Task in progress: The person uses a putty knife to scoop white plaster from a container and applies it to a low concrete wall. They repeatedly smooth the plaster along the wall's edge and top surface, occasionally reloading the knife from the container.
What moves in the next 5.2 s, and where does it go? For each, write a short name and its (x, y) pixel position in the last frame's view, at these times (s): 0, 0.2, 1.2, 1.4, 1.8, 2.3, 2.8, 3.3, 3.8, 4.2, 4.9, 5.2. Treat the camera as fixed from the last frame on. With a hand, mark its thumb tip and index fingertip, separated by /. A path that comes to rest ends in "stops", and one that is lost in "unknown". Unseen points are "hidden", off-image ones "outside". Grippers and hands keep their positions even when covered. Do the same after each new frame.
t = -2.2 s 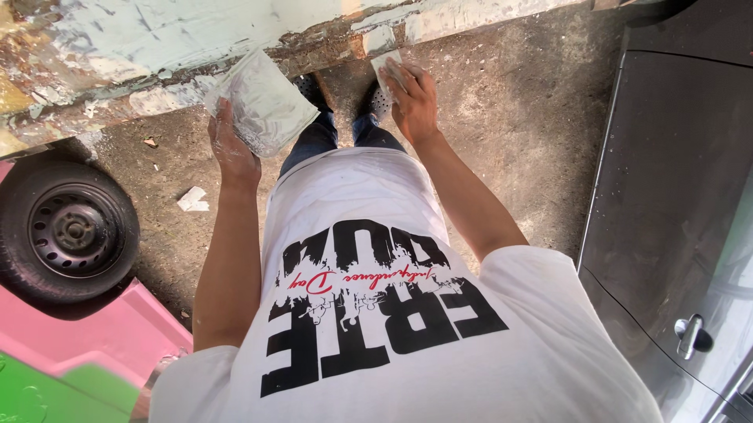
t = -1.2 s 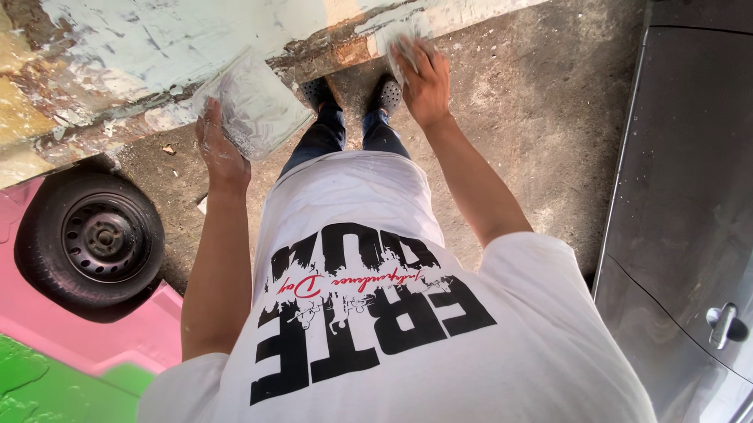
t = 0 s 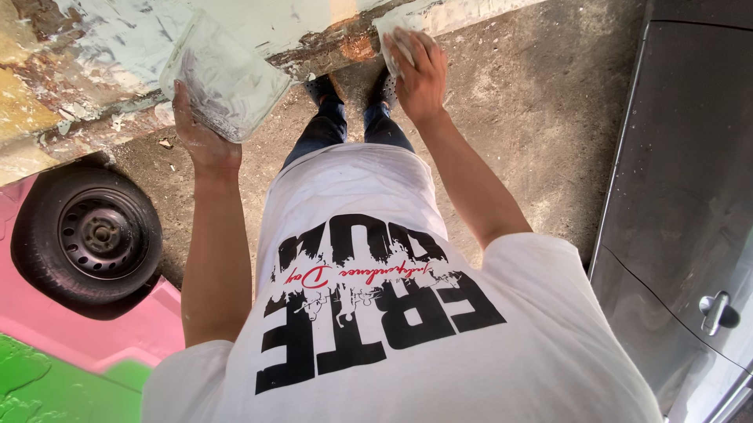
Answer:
flat square plaster tray: (224, 79) (225, 79) (236, 86) (237, 88) (240, 86) (276, 52) (323, 42) (331, 53) (334, 56) (333, 60) (338, 20) (322, 19)
small putty knife blade: (394, 33) (379, 73) (350, 93) (341, 65) (349, 57) (366, 75) (411, 83) (418, 98) (416, 94) (417, 96) (421, 79) (398, 76)
left hand: (179, 85)/(194, 53) (179, 84)/(194, 54) (186, 94)/(202, 62) (190, 93)/(206, 62) (191, 90)/(211, 60) (225, 32)/(257, 12) outside outside (300, 5)/outside (301, 12)/(334, 6) outside outside
right hand: (400, 57)/(386, 42) (393, 99)/(377, 78) (366, 99)/(356, 90) (352, 57)/(344, 61) (368, 54)/(347, 52) (370, 89)/(372, 72) (414, 92)/(411, 94) (424, 108)/(416, 113) (426, 108)/(413, 109) (423, 111)/(430, 116) (437, 97)/(443, 93) (418, 81)/(422, 72)

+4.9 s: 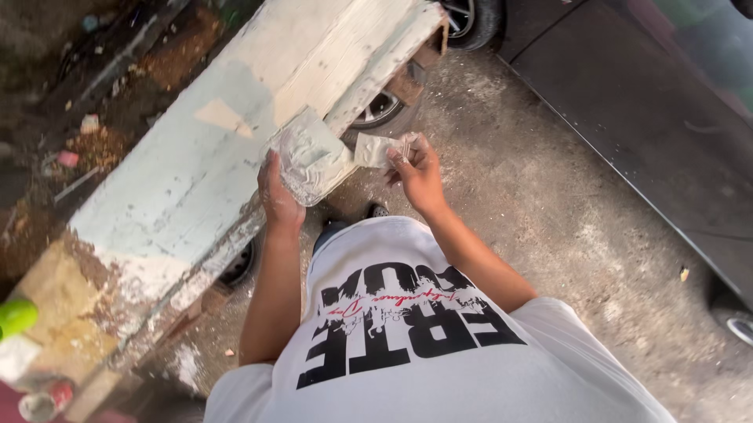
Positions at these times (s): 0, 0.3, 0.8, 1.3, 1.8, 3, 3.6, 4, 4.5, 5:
flat square plaster tray: (311, 156) (303, 162) (310, 163) (290, 171) (255, 180) (254, 178) (245, 177) (234, 182) stops
small putty knife blade: (375, 150) (359, 158) (343, 162) (321, 149) (335, 155) (328, 151) (334, 142) (330, 133) (342, 133) (349, 140)
left hand: (271, 154)/(285, 138) (266, 165)/(271, 149) (283, 175)/(293, 172) (256, 182)/(267, 172) (222, 190)/(231, 183) (220, 187)/(222, 182) (202, 190)/(209, 183) (193, 196)/(199, 190) stops
right hand: (391, 152)/(395, 149) (372, 152)/(371, 146) (338, 164)/(340, 176) (334, 146)/(331, 149) (352, 165)/(332, 160) (349, 166)/(327, 159) (352, 158)/(332, 148) (346, 144)/(326, 136) (354, 142)/(336, 136) (364, 149)/(343, 142)

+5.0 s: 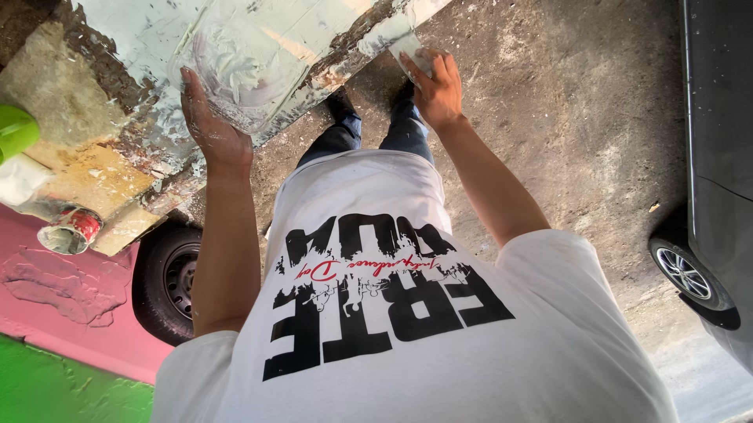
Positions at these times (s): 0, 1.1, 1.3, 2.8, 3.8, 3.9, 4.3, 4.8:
flat square plaster tray: (241, 68) (247, 70) (253, 71) (253, 77) (279, 82) (267, 82) (249, 81) (253, 82)
small putty knife blade: (408, 52) (367, 77) (347, 51) (350, 86) (361, 66) (372, 62) (337, 81) (320, 66)
left hand: (186, 76)/(195, 55) (198, 82)/(202, 58) (211, 81)/(203, 58) (202, 88)/(211, 67) (252, 95)/(264, 84) (239, 97)/(242, 77) (229, 111)/(213, 86) (221, 100)/(217, 81)
right hand: (421, 70)/(400, 54) (379, 100)/(359, 82) (364, 78)/(342, 62) (366, 111)/(344, 97) (382, 72)/(375, 73) (388, 74)/(378, 70) (353, 101)/(326, 88) (342, 93)/(314, 77)

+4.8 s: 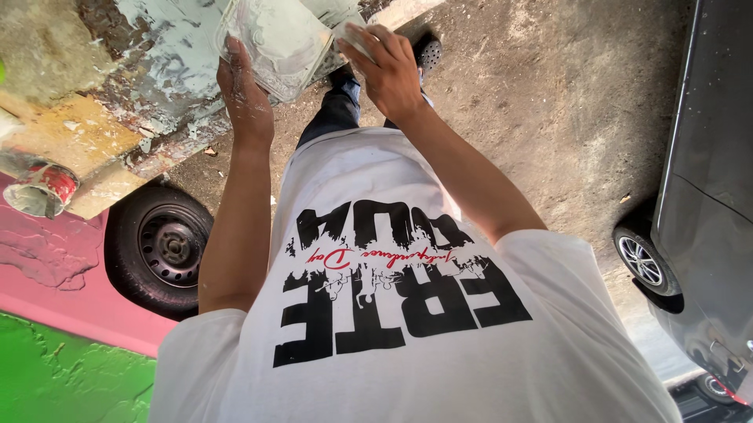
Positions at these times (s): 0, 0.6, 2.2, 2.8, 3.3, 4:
flat square plaster tray: (275, 41) (278, 29) (521, 51) (538, 33) (534, 28) (538, 33)
small putty knife blade: (352, 35) (408, 56) hidden hidden outside outside
left hand: (240, 57)/(234, 34) (252, 64)/(236, 32) (490, 33)/(498, 20) (507, 16)/outside (499, 20)/outside (504, 26)/(511, 3)
right hand: (370, 68)/(344, 46) (428, 62)/(403, 58) outside outside outside (677, 3)/outside

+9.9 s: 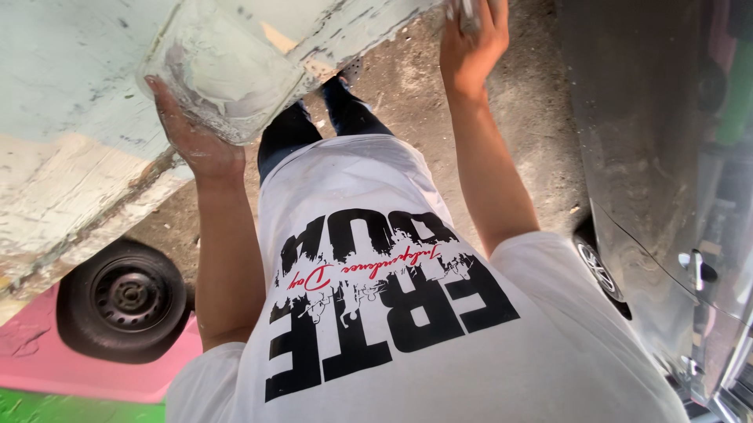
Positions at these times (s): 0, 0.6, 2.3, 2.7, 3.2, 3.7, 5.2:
flat square plaster tray: (221, 71) (235, 55) (256, 41) (290, 38) (399, 42) (405, 50) (289, 41)
small putty knife blade: hidden (333, 91) (429, 26) (412, 64) (455, 38) (432, 63) outside
left hand: (151, 89)/(166, 47) (156, 57)/(180, 17) (175, 18)/outside (223, 33)/(247, 3) (371, 57)/(366, 41) (403, 58)/(400, 67) (232, 60)/(227, 40)

